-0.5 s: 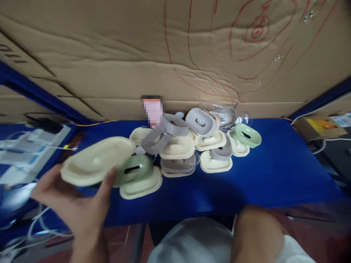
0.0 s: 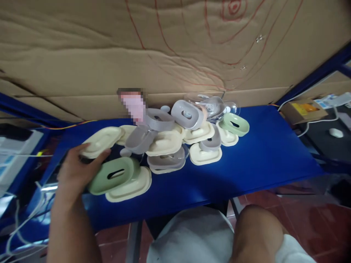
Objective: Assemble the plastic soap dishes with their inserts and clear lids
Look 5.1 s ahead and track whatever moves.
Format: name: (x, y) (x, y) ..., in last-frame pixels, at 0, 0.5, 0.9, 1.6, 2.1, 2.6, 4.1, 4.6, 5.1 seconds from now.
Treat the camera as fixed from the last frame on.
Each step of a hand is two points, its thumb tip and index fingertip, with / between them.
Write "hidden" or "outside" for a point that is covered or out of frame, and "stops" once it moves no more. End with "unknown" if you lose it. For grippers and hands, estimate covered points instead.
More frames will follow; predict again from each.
gray slotted soap dish insert: (211, 140) (211, 140) (211, 140) (197, 177) (188, 184) (183, 189) (184, 188) (189, 188) (191, 188)
cream soap dish base: (205, 154) (205, 154) (202, 155) (199, 189) (190, 183) (185, 186) hidden hidden hidden
left hand: (110, 148)/(88, 150) (101, 162)/(88, 152) (196, 198)/(198, 182) (187, 196)/(194, 187) (185, 200)/(188, 194) (177, 201)/(180, 196) (180, 201)/(178, 187) (182, 203)/(182, 190) (184, 205)/(181, 185)

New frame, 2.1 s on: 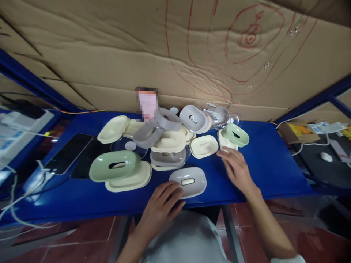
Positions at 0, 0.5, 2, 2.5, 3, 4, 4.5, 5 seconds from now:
gray slotted soap dish insert: (188, 182) (183, 186) (184, 186) (187, 188) (188, 189) (252, 156) (258, 160) (258, 160)
clear lid with sticker: hidden hidden (185, 185) (188, 187) (189, 188) (252, 155) (260, 158) (260, 158)
light gray slotted soap dish insert: (194, 118) (194, 118) (194, 118) (194, 118) (194, 118) (194, 118) (204, 173) (182, 180)
cream soap dish base: (204, 146) (204, 146) (204, 146) (204, 146) (204, 146) (204, 146) (204, 146) (211, 168)
green slotted soap dish insert: (236, 135) (236, 135) (236, 135) (236, 135) (236, 135) (236, 135) (226, 157) (207, 149)
left hand: (180, 200)/(184, 194) (172, 200)/(176, 194) (175, 200)/(176, 185) (177, 202)/(179, 188) (178, 204)/(179, 184) (183, 193)/(192, 183) (191, 187)/(200, 182) (174, 199)/(181, 193)
right hand: (220, 167)/(210, 162) (186, 157)/(184, 149) (191, 204)/(182, 189) (195, 205)/(186, 192) (195, 206)/(187, 196) (247, 154)/(251, 143) (232, 172)/(228, 163) (221, 163)/(214, 155)

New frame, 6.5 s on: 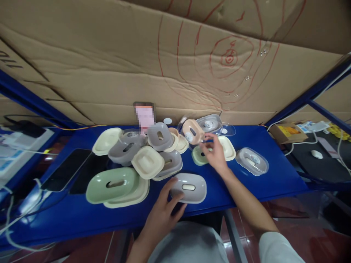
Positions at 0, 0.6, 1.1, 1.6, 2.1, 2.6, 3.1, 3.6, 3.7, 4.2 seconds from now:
light gray slotted soap dish insert: (188, 188) (188, 187) (191, 190) (190, 194) (265, 141) (256, 142) stops
clear lid with sticker: (193, 136) (217, 169) (191, 188) (190, 192) (266, 139) (257, 139) stops
green slotted soap dish insert: (201, 155) (201, 155) (201, 155) (201, 155) (201, 155) (197, 173) (195, 178) (200, 178) (197, 178) (193, 179)
cream soap dish base: (227, 148) (227, 148) (227, 148) (227, 148) (227, 148) (225, 148) (209, 169) (199, 178) (197, 178) (193, 179)
left hand: (181, 201)/(184, 196) (181, 200)/(184, 195) (182, 204)/(181, 181) (182, 206)/(182, 185) (195, 194)/(202, 178) (188, 190)/(191, 184) (184, 192)/(187, 189) (196, 193)/(196, 189) (193, 193)/(195, 189) (184, 197)/(191, 189)
right hand: (201, 143)/(205, 136) (218, 186)/(222, 170) (200, 211)/(195, 194) (199, 213)/(191, 198) (260, 151)/(268, 142) (230, 156)/(231, 148) (224, 185)/(215, 185) (210, 190)/(203, 181) (208, 189)/(201, 181) (216, 158)/(210, 154)

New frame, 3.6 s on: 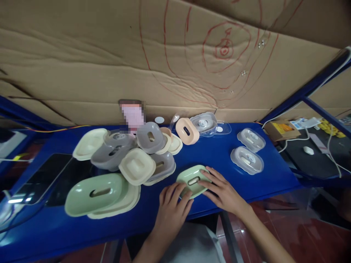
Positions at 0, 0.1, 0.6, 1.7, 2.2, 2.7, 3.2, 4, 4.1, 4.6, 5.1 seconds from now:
green slotted soap dish insert: (194, 181) (191, 181) (187, 182) (188, 190) (187, 192) (188, 194) (190, 196) (190, 195) (190, 197) (190, 195) (216, 151)
cream soap dish base: (194, 181) (191, 181) (188, 181) (188, 189) hidden hidden hidden hidden hidden hidden hidden
clear lid with sticker: (221, 129) (221, 129) (221, 129) (211, 179) (188, 191) (189, 193) (191, 195) (192, 194) (192, 196) (191, 194) (217, 148)
left hand: (190, 198)/(190, 193) (187, 197)/(189, 192) (178, 201)/(185, 193) (178, 202)/(178, 186) (178, 207)/(181, 182) (177, 208)/(181, 186) (179, 209)/(182, 185) (178, 211)/(183, 189) (178, 211)/(182, 189) (181, 211)/(182, 187) (102, 213)/(100, 202)
right hand: (205, 192)/(197, 183) (203, 192)/(196, 184) (211, 159)/(205, 154) (213, 192)/(209, 176) (195, 212)/(186, 202) (196, 215)/(182, 207) (194, 215)/(184, 210) (199, 213)/(187, 211) (200, 213)/(186, 211) (196, 213)/(187, 203) (191, 190)/(180, 179)

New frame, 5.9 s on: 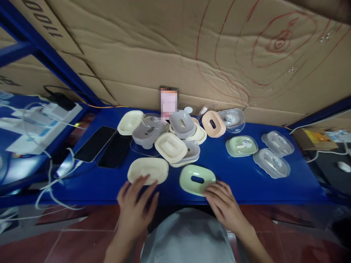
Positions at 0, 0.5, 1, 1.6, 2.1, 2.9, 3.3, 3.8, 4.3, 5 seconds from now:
green slotted soap dish insert: (197, 180) (194, 185) (174, 185) (169, 183) (186, 185) (187, 183) (178, 181) (187, 183) (198, 184) (198, 185)
cream soap dish base: (148, 171) (194, 186) (174, 184) (170, 182) (187, 185) (187, 184) (178, 181) (187, 183) hidden hidden
clear lid with sticker: (203, 112) (203, 112) (203, 112) (203, 112) (203, 112) (203, 112) (203, 112) (214, 163) (199, 185) (198, 186)
cream soap dish base: (171, 148) (171, 148) (172, 148) (179, 146) (219, 163) stops
left hand: (153, 193)/(158, 183) (182, 199)/(189, 189) (170, 200)/(176, 189) (163, 197)/(166, 188) (179, 196)/(183, 185) (180, 196)/(183, 185) (172, 196)/(173, 184) (178, 197)/(176, 170) (191, 199)/(191, 168) (190, 199)/(192, 169)
right hand: (209, 199)/(201, 193) (203, 200)/(195, 192) (184, 180)/(178, 169) (192, 159)/(186, 153) (227, 180)/(223, 173) (221, 171)/(217, 162) (208, 118)/(201, 106) (227, 166)/(220, 163) (204, 204)/(196, 196) (204, 205)/(193, 195)

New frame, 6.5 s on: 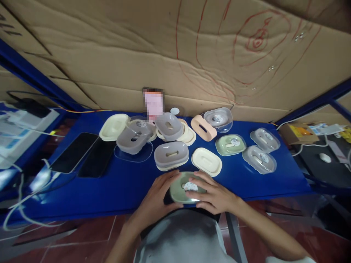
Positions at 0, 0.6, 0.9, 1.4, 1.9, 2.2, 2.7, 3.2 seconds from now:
green slotted soap dish insert: (188, 188) (188, 190) (191, 188) (255, 128) (244, 128) stops
clear lid with sticker: (190, 186) (190, 188) (193, 186) (256, 126) (245, 126) stops
cream soap dish base: (207, 161) (207, 161) (207, 161) (207, 161) (190, 178) (190, 181) (179, 182) (178, 184)
peach slotted soap dish insert: (203, 128) (203, 128) (203, 128) (203, 128) (203, 128) (208, 135) (212, 162) (212, 162)
left hand: (181, 202)/(181, 174) (181, 204)/(181, 177) (183, 200)/(185, 176) (206, 184)/(213, 172) (187, 192)/(195, 187) (181, 197)/(191, 190) (155, 186)/(164, 174) (144, 174)/(145, 174)
right hand: (197, 206)/(186, 195) (194, 208)/(184, 197) (197, 204)/(190, 187) (253, 133)/(259, 123) (231, 132)/(232, 123) (215, 137)/(211, 131) (199, 186)/(192, 175) (182, 199)/(176, 192)

